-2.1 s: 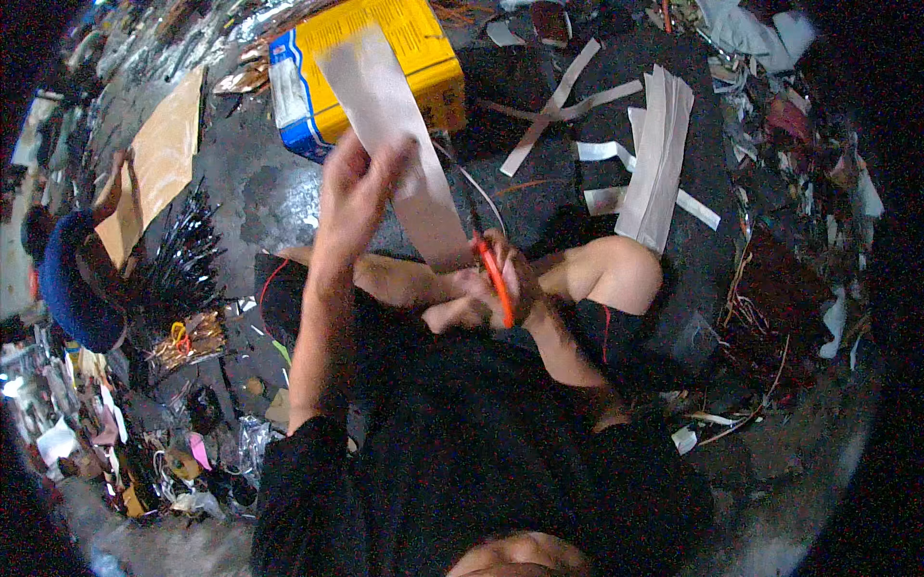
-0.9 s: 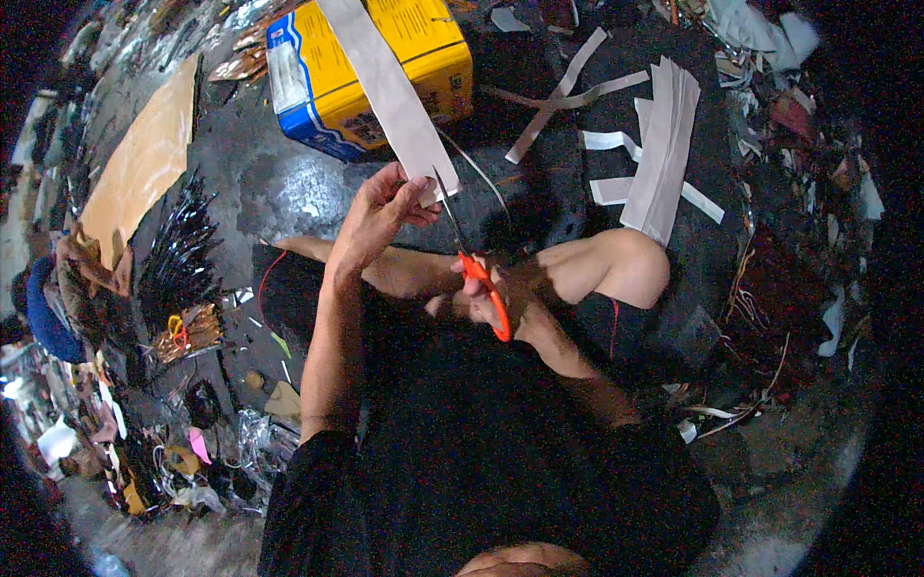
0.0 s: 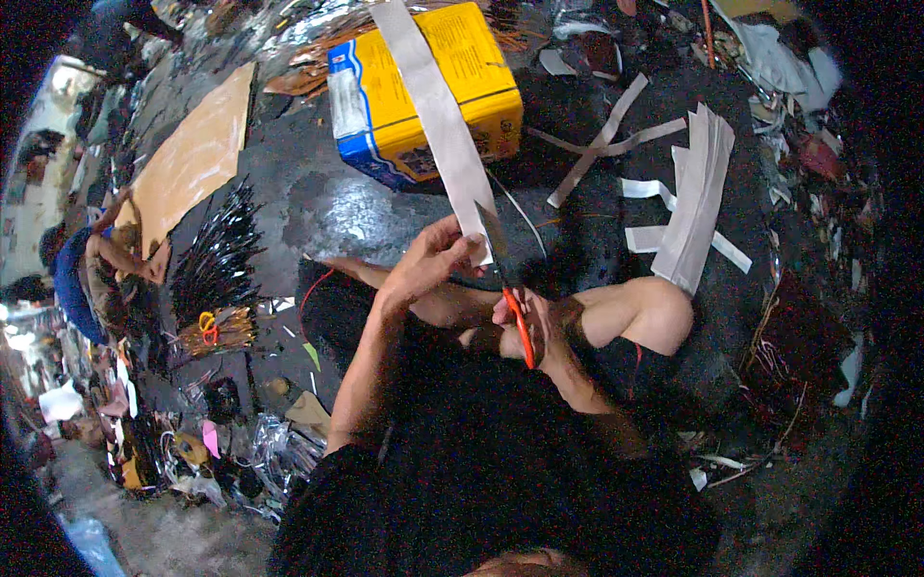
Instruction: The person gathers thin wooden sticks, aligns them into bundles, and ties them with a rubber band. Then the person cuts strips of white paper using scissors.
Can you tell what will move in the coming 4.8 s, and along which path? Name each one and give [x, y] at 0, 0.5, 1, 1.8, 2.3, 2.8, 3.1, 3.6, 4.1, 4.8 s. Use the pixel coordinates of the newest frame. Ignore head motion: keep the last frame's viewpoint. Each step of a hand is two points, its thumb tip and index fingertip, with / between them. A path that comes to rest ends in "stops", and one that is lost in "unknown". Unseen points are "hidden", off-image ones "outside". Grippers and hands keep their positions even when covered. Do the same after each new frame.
orange-handled scissors: [505, 288] [506, 290] [504, 295] [507, 290] [503, 286] [502, 284] [498, 275] [497, 268] [501, 255] [494, 249]
white paper strip: [440, 123] [443, 137] [442, 154] [456, 170] [458, 178] [463, 186] [464, 195] [463, 196] [467, 177] [466, 192]
left hand: [479, 236]/[487, 227] [478, 232]/[483, 223] [468, 221]/[475, 213] [477, 243]/[482, 231] [475, 232]/[481, 223] [470, 220]/[479, 215] [471, 222]/[478, 219] [460, 209]/[468, 201] [461, 185]/[463, 162] [461, 182]/[461, 157]
right hand: [504, 323]/[501, 310] [506, 316]/[501, 308] [504, 328]/[505, 311] [497, 320]/[500, 302] [499, 316]/[499, 303] [500, 309]/[499, 300] [499, 311]/[502, 295] [489, 303]/[489, 284] [495, 300]/[499, 268] [480, 288]/[490, 254]

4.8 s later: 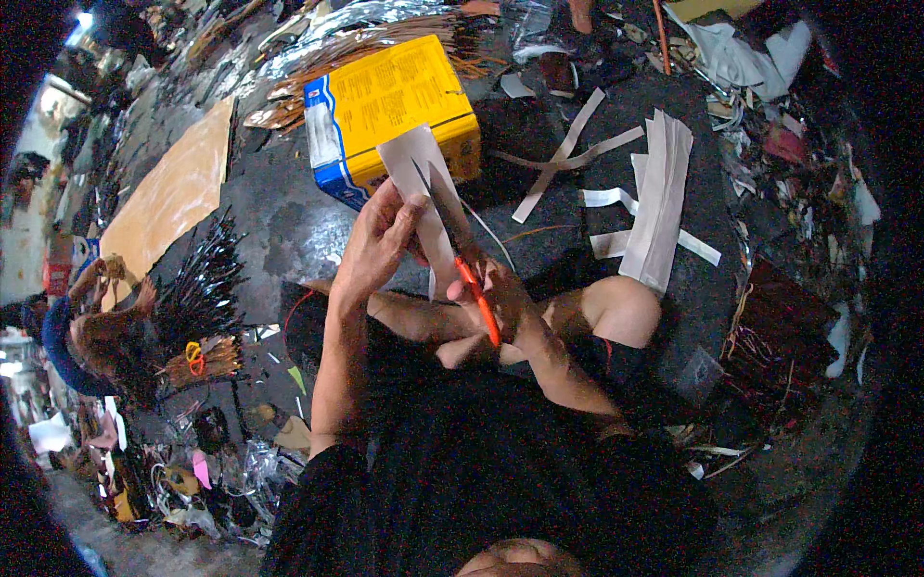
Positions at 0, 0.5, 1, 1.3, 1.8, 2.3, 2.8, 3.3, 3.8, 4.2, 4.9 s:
orange-handled scissors: [459, 261] [462, 249] [549, 229] [615, 165] [680, 230] [651, 255] [686, 246] [793, 189] outside [486, 254] [503, 255]
white paper strip: [430, 209] [440, 224] [481, 201] [581, 135] [541, 159] stops
white paper strip: hidden hidden hidden hidden hidden [661, 202] [668, 210] [700, 158] [415, 169] [419, 175] [412, 139]
left hand: [424, 199]/[425, 178] [423, 191]/[427, 183] [485, 182]/[466, 142] [544, 247]/[546, 217] [513, 214]/[511, 202] [505, 250]/[506, 239] [498, 252]/[500, 242] [611, 231]/[568, 124] [405, 195]/[453, 170] [395, 157]/[438, 143] [441, 219]/[445, 231]
right hand: [449, 297]/[456, 266] [453, 276]/[451, 268] [487, 266]/[517, 236] [579, 166]/[582, 145] [677, 230]/[682, 230] [647, 264]/[666, 261] [686, 251]/[698, 246] [782, 183]/[771, 155] outside/[417, 10] [472, 272]/[479, 261] [512, 256]/[493, 262]

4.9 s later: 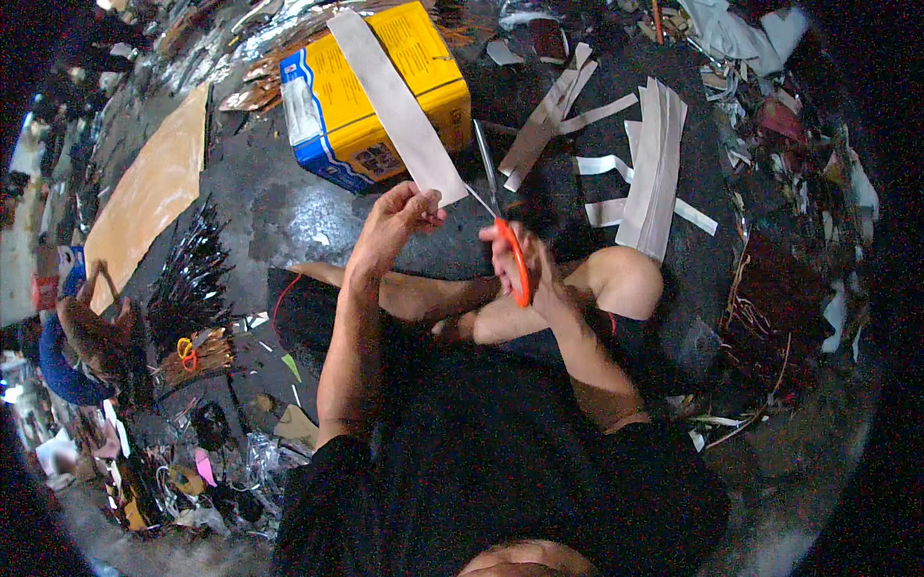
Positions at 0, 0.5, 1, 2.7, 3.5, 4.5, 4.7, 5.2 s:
orange-handled scissors: [500, 226] [473, 271] [473, 273] [480, 277] [470, 262] [468, 248] [467, 260] [466, 244]
white paper strip: [397, 108] [406, 125] [406, 137] [425, 181] [427, 184] [438, 205] [432, 207] [428, 202]
left hand: [432, 191]/[437, 203] [436, 206]/[443, 210] [439, 209]/[446, 210] [438, 216]/[442, 205] [436, 211]/[441, 206] [430, 191]/[438, 189] [410, 165]/[419, 157] [405, 160]/[417, 156]
right hand: [510, 227]/[489, 234] [476, 308]/[473, 293] [473, 302]/[475, 292] [470, 302]/[474, 293] [463, 293]/[459, 279] [464, 278]/[461, 262] [462, 283]/[464, 264] [463, 268]/[462, 258]

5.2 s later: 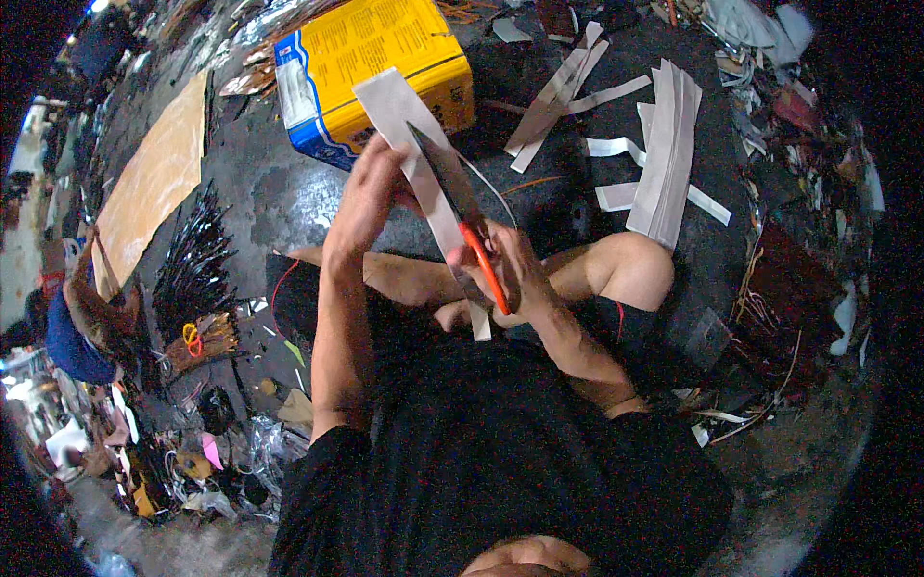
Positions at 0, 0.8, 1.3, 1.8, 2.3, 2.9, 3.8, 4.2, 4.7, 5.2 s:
orange-handled scissors: [466, 229] [460, 209] [551, 187] [684, 52] [676, 202] [670, 217] [719, 125] [575, 115] [465, 146] [493, 180]
white paper strip: [429, 185] [435, 191] [466, 187] [588, 86] [566, 93] stops
white paper strip: hidden hidden hidden hidden [667, 155] [669, 162] [641, 116] [385, 91] [384, 101] [385, 88]
left hand: [401, 142]/[415, 136] [410, 132]/[419, 121] [463, 123]/[455, 100] [568, 180]/[568, 157] [492, 203]/[494, 192] [503, 218]/[505, 208] [586, 110]/[560, 35] [369, 46]/[402, 60] [283, 72]/[302, 69] [418, 171]/[428, 176]
right hand: [461, 255]/[463, 244] [450, 246]/[460, 222] [483, 228]/[517, 186] [672, 17]/[678, 23] [676, 205]/[685, 203] [663, 217]/[676, 221] [698, 138]/[681, 103] [595, 130]/[547, 121] [447, 174]/[465, 161] [498, 173]/[484, 182]

